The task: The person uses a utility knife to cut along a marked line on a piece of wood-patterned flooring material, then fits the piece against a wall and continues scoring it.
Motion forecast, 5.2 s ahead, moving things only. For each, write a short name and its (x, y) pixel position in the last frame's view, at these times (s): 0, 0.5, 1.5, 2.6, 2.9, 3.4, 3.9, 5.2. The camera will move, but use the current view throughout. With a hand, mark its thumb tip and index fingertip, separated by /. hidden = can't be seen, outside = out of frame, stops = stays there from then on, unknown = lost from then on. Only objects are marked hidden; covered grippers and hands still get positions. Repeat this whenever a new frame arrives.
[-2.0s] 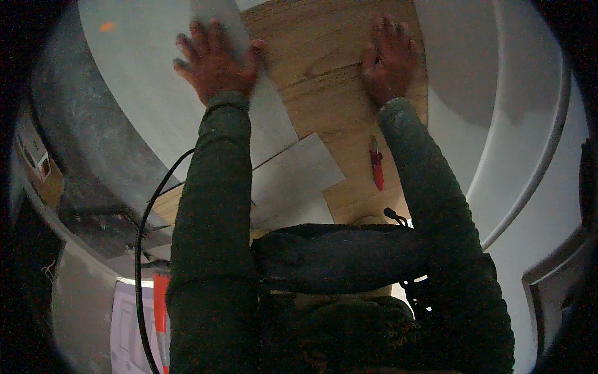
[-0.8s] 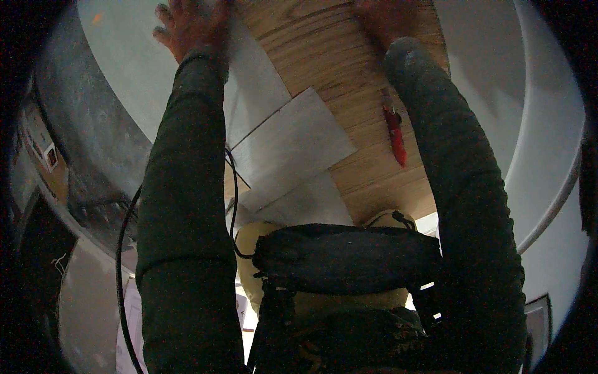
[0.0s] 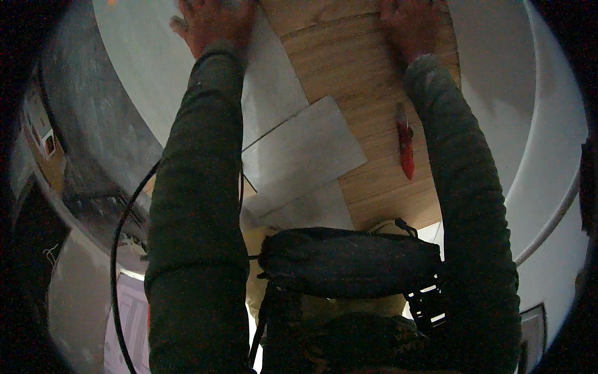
grey flooring offcut: (301, 155) (301, 155) (301, 155) (301, 155) (301, 155) (301, 155) (301, 155) (307, 168)
left hand: outside outside outside (273, 20)/outside (284, 18)/outside (278, 15)/outside (253, 14)/outside (308, 150)/(281, 101)
right hand: outside outside (395, 7)/outside (385, 34)/(391, 9) (394, 36)/(400, 11) (393, 35)/(398, 8) (390, 30)/(393, 9) (385, 26)/(387, 5)

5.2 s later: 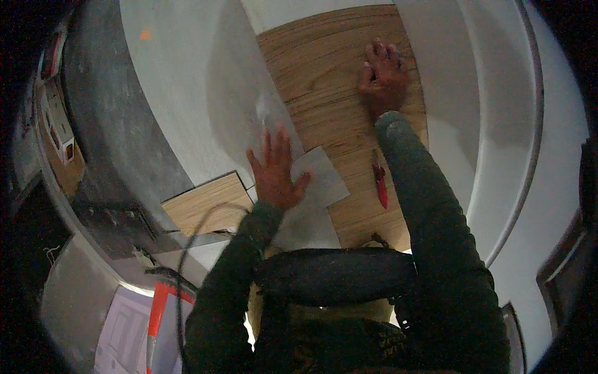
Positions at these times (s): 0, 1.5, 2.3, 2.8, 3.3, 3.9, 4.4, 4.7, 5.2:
grey flooring offcut: (305, 186) (234, 103) (238, 106) (241, 106) (240, 110) (241, 105) stops
left hand: (306, 173)/(283, 132) (256, 93)/(185, 101) (225, 91)/(174, 81) (240, 78)/(207, 40) (225, 75)/(192, 49) (224, 70)/(190, 47) (219, 72)/(191, 49) unknown
right hand: (367, 64)/(368, 46) (368, 65)/(366, 48) (364, 71)/(365, 52) (326, 132)/(326, 114) (286, 157)/(294, 135) (287, 156)/(293, 136) (286, 158)/(291, 140) stops

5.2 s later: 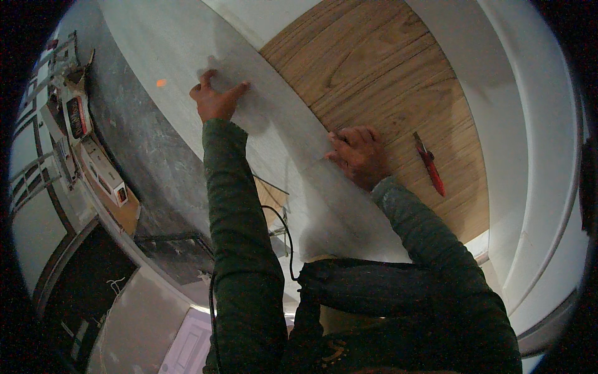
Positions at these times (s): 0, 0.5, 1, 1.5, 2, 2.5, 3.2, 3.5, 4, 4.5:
red utility knife: (429, 165) (429, 165) (429, 165) (429, 165) (429, 165) (429, 165) (429, 165) (429, 165) (417, 144) (280, 62)
left hand: (246, 85)/(214, 73) (247, 85)/(212, 74) (243, 87)/(212, 75) (243, 85)/(210, 73) (243, 84)/(209, 71) (259, 82)/(236, 71) (266, 77)/(239, 71) (267, 79)/(252, 67) (273, 82)/(255, 68) (280, 86)/(259, 73)
right hand: (331, 157)/(331, 138) (331, 157)/(332, 136) (331, 157)/(332, 138) (329, 161)/(329, 138) (328, 159)/(329, 138) (330, 159)/(331, 138) (328, 160)/(330, 142) (378, 164)/(380, 142) (414, 151)/(416, 131) (293, 69)/(299, 73)

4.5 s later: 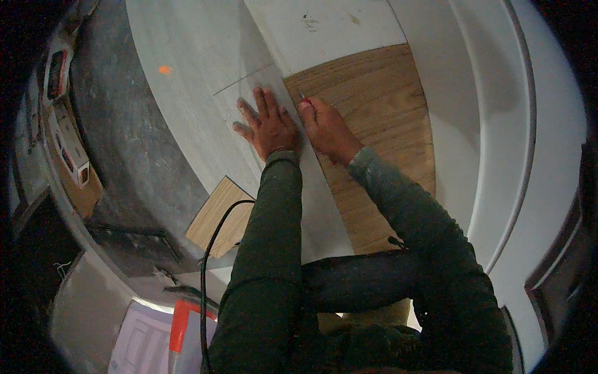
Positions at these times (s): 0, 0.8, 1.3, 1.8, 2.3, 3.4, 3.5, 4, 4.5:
red utility knife: (306, 105) (302, 98) (298, 94) (296, 99) (298, 99) (338, 128) (334, 125) (303, 115) (296, 99)
right hand: (303, 103)/(303, 105) (295, 88)/(288, 98) (280, 82)/(274, 89) (281, 84)/(276, 88) (285, 80)/(286, 93) (338, 105)/(322, 114) (331, 101)/(315, 116) (294, 98)/(293, 113) (295, 98)/(301, 100)

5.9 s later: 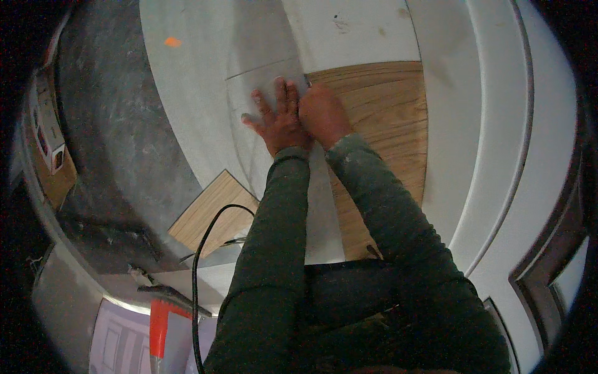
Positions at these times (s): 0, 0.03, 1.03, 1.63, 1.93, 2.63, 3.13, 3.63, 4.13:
red utility knife: (311, 92) (310, 91) (311, 102) (318, 106) (309, 104) (410, 118) (412, 123) (418, 121) (402, 122)
grey flooring offcut: (275, 118) (274, 118) (272, 116) (278, 115) (270, 114) (281, 131) (277, 107) (283, 108) (280, 112)
left hand: (303, 109)/(290, 83) (303, 109)/(290, 83) (293, 106)/(285, 83) (299, 106)/(285, 83) (291, 98)/(276, 76) (283, 101)/(245, 82) (299, 80)/(297, 54) (297, 86)/(294, 59) (311, 90)/(311, 71)
right hand: (305, 102)/(310, 105) (305, 102)/(309, 105) (304, 109)/(309, 111) (309, 108)/(311, 112) (300, 112)/(303, 110) (400, 110)/(412, 104) (402, 112)/(413, 105) (410, 111)/(420, 104) (393, 118)/(401, 111)

